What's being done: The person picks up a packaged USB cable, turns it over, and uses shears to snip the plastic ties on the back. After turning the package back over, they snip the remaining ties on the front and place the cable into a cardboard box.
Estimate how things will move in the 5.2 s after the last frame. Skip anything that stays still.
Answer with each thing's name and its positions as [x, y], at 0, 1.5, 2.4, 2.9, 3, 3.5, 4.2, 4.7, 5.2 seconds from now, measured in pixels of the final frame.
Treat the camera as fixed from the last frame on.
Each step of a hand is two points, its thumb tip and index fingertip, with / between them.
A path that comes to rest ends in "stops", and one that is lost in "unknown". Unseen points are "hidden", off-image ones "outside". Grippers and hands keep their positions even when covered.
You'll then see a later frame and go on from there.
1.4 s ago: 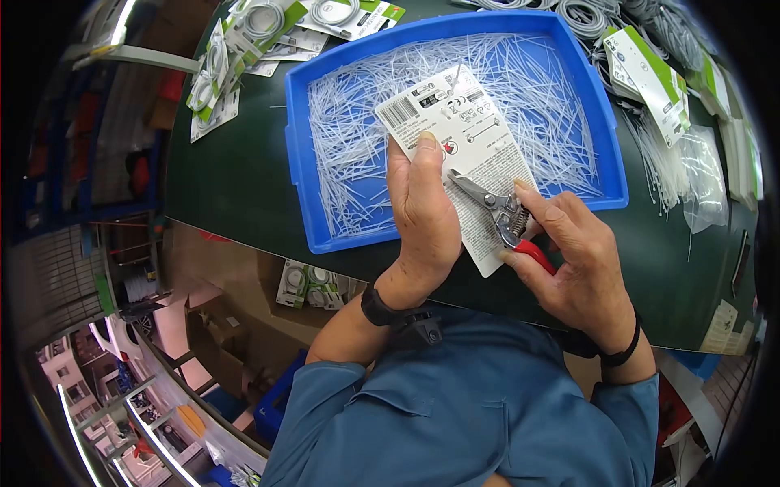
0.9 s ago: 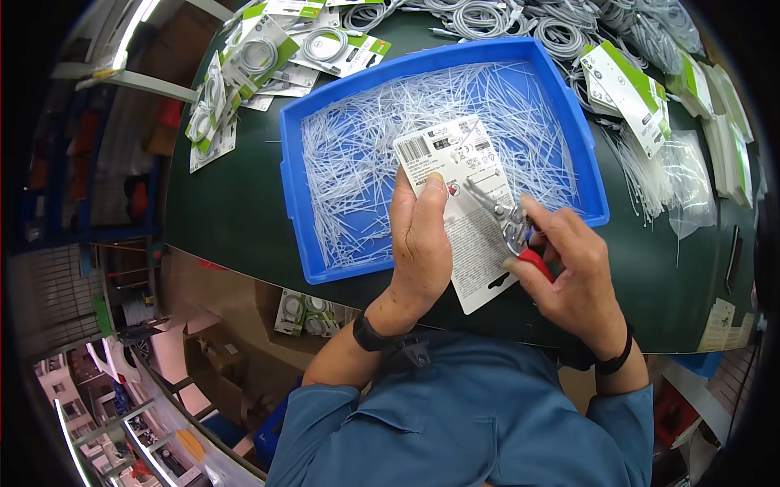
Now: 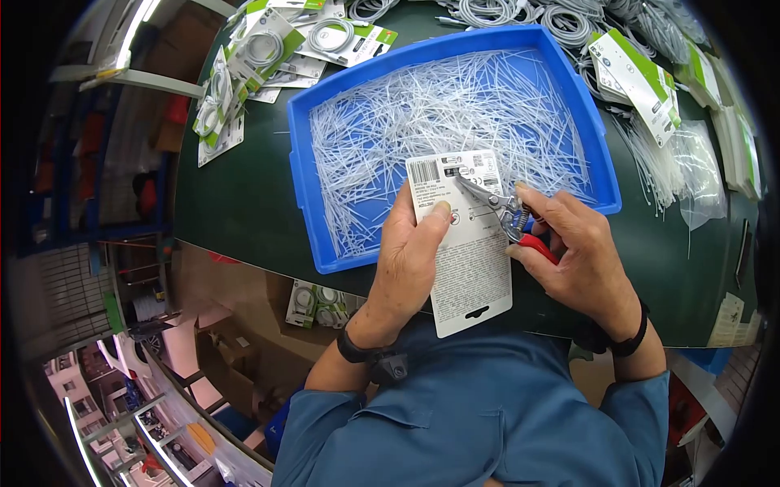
red-handled metal shears: [509, 211] [424, 255] [445, 231] [478, 199] [532, 134] [523, 124] [526, 125] [521, 114] [495, 143]
USB cable on green-white card: [463, 240] [343, 268] [432, 280] [435, 287] [433, 302] [259, 326] hidden hidden hidden
USB cable on green-white card: [221, 84] [221, 84] [221, 84] [221, 84] [221, 84] [221, 84] [221, 84] [221, 78] [223, 109]
left hand: [444, 204]/[453, 170] [343, 212]/[369, 215] [450, 252]/[463, 278] [462, 248]/[499, 271] [452, 245]/[521, 256] [220, 302]/[245, 294] [208, 116]/[200, 121] [237, 81]/[212, 80] [188, 101]/[208, 83]
right hand: [520, 252]/[520, 187] [460, 307]/[439, 233] [481, 251]/[468, 195] [500, 195]/[487, 159] [521, 148]/[529, 112] [518, 161]/[529, 112] [521, 168]/[524, 96] [520, 151]/[518, 95] [505, 193]/[493, 104]

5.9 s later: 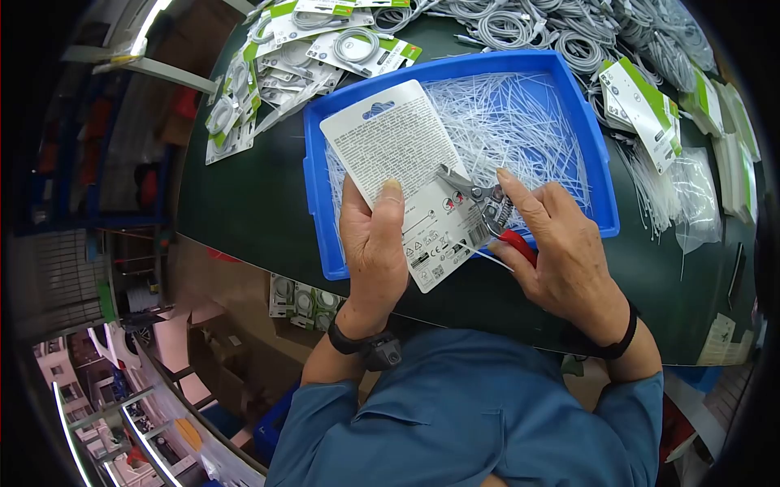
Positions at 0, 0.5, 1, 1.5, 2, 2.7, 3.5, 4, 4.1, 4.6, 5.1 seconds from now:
red-handled metal shears: [490, 206] [505, 225] [499, 250] [499, 247] [518, 253] [508, 260] [545, 249] [439, 282] [435, 284] [436, 281] [444, 273]
USB cable on green-white card: [406, 185] [435, 201] [455, 204] [461, 205] [428, 196] [430, 197] [393, 168] [293, 249] [291, 250] [297, 256] [306, 275]
left hand: [390, 183]/[394, 148] [422, 199]/[424, 161] [432, 192]/[438, 161] [433, 190]/[449, 163] [386, 181]/[415, 158] [389, 183]/[413, 160] [369, 186]/[368, 157] [286, 162]/[316, 222] [284, 160]/[316, 227] [279, 169]/[316, 232] [254, 197]/[311, 244]
right hand: [501, 249]/[503, 173] [513, 269]/[522, 197] [510, 292]/[510, 220] [511, 286]/[505, 219] [525, 291]/[527, 224] [519, 298]/[519, 230] [541, 292]/[556, 211] [478, 320]/[442, 254] [473, 319]/[438, 257] [473, 318]/[442, 256] [480, 301]/[446, 247]

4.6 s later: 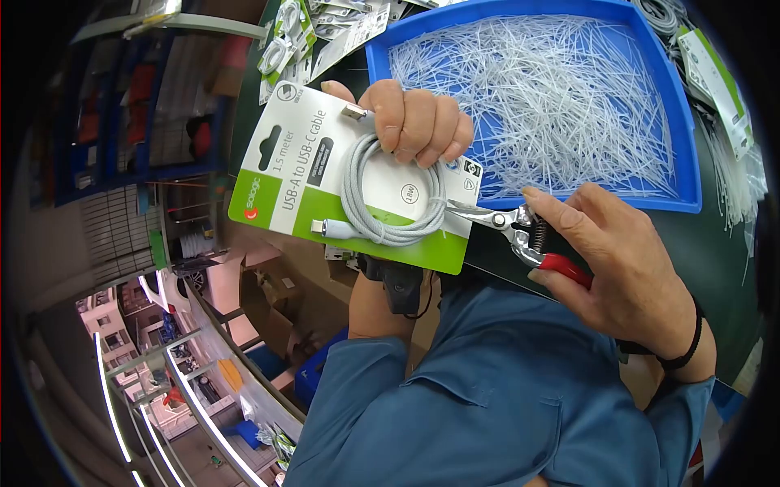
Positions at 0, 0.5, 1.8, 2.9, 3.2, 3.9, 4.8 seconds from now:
red-handled metal shears: [518, 226] [528, 217] [630, 156] [637, 138] [639, 138] [583, 164] [590, 199]
USB cable on green-white card: [356, 179] [366, 201] [342, 195] hidden hidden hidden hidden
USB cable on green-white card: [351, 41] [351, 41] [351, 41] [351, 31] [324, 55] [482, 130] [548, 134]
left hand: [336, 80]/[381, 151] [305, 111]/[375, 164] [271, 144]/[335, 167] [333, 34]/[350, 42] [300, 59]/[307, 50] [444, 113]/[458, 82] [519, 110]/[532, 82]
right hand: [553, 276]/[530, 195] [562, 258]/[536, 185] [587, 183]/[603, 152] [624, 182]/[633, 128] [632, 183]/[637, 110] [594, 224]/[605, 135] [591, 250]/[608, 168]

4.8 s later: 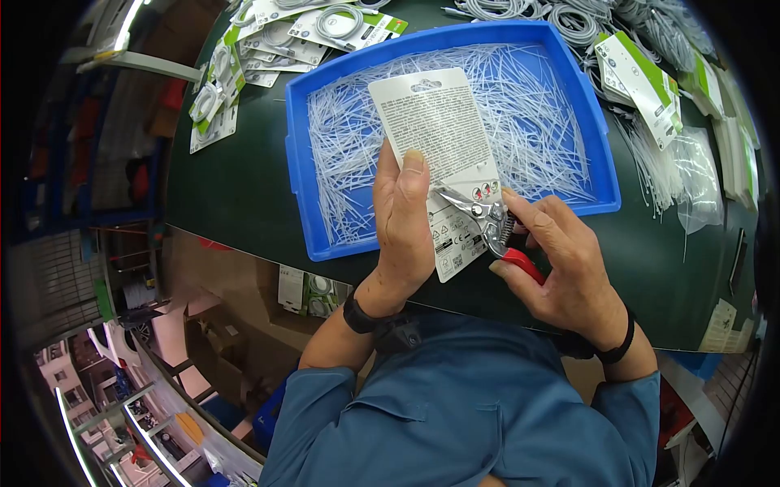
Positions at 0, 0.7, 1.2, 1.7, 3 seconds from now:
red-handled metal shears: [492, 222] [510, 221] [493, 223] [508, 240] [431, 240]
USB cable on green-white card: [441, 170] [394, 152] [400, 155] [405, 148] [292, 205]
left hand: [412, 152]/[429, 121] [346, 136]/[378, 115] [357, 140]/[391, 116] [379, 147]/[387, 120] [288, 123]/[328, 188]
right hand: [502, 267]/[506, 191] [517, 262]/[521, 193] [509, 262]/[509, 197] [518, 275]/[520, 213] [467, 270]/[439, 209]

